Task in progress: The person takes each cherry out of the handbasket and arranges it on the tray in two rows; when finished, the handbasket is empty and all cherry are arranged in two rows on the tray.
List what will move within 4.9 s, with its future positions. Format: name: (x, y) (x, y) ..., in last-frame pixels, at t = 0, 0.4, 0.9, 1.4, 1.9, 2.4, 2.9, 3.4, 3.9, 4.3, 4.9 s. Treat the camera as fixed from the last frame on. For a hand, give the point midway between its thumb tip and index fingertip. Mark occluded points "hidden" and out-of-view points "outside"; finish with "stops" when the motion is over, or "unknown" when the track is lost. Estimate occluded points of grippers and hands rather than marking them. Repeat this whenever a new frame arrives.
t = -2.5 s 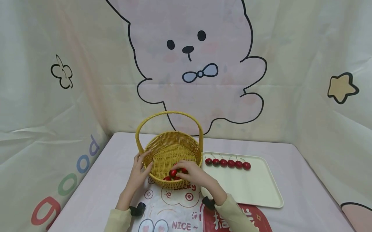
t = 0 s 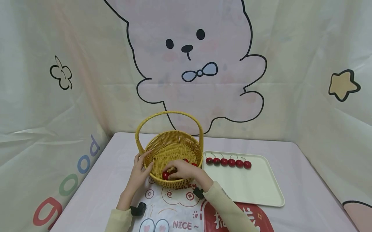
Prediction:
red cherry: (166, 175) (165, 170) (169, 169) (177, 164) (186, 162) (197, 162) (208, 163) (223, 164) (234, 163) (245, 161) (254, 162)
right hand: (167, 176) (166, 172) (169, 170) (179, 165) (189, 163) (198, 163) (210, 165) (225, 165) (237, 164) (248, 162) (258, 162)

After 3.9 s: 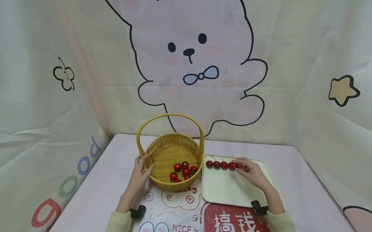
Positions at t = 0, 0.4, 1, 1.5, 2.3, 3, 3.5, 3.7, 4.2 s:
red cherry: (234, 166) (245, 164) (254, 165) (255, 167) stops
right hand: (237, 167) (249, 165) (258, 165) (260, 168) stops

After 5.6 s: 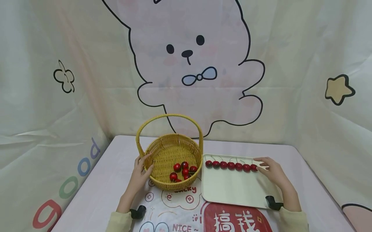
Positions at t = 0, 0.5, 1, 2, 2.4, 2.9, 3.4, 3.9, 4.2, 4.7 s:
right hand: (259, 165) (244, 161) (211, 164) (181, 166) (180, 166) (178, 168) (178, 169) (177, 171) (176, 170) (174, 165)

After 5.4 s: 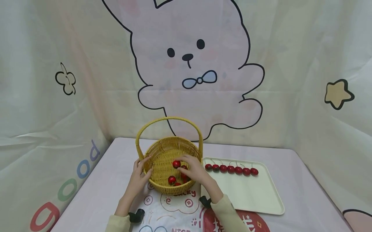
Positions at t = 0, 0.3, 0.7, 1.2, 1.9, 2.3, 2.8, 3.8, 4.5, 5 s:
red cherry: (177, 164) (179, 165) (185, 168) (197, 170) (209, 173) (210, 178) (209, 181) stops
right hand: (178, 165) (180, 167) (187, 170) (199, 173) (212, 175) (213, 179) (213, 183) (213, 184) (213, 183) (212, 180)

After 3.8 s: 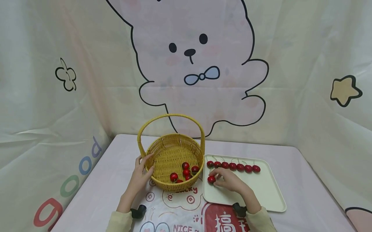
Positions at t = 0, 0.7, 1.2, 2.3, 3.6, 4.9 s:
right hand: (215, 181) (215, 181) (215, 178) (198, 173) (179, 174) (175, 177)

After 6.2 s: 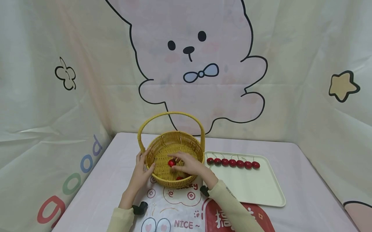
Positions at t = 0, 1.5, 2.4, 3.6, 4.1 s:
red cherry: (172, 163) (184, 158) (196, 162) (217, 169) (218, 171)
right hand: (171, 162) (182, 160) (197, 164) (218, 171) (220, 174)

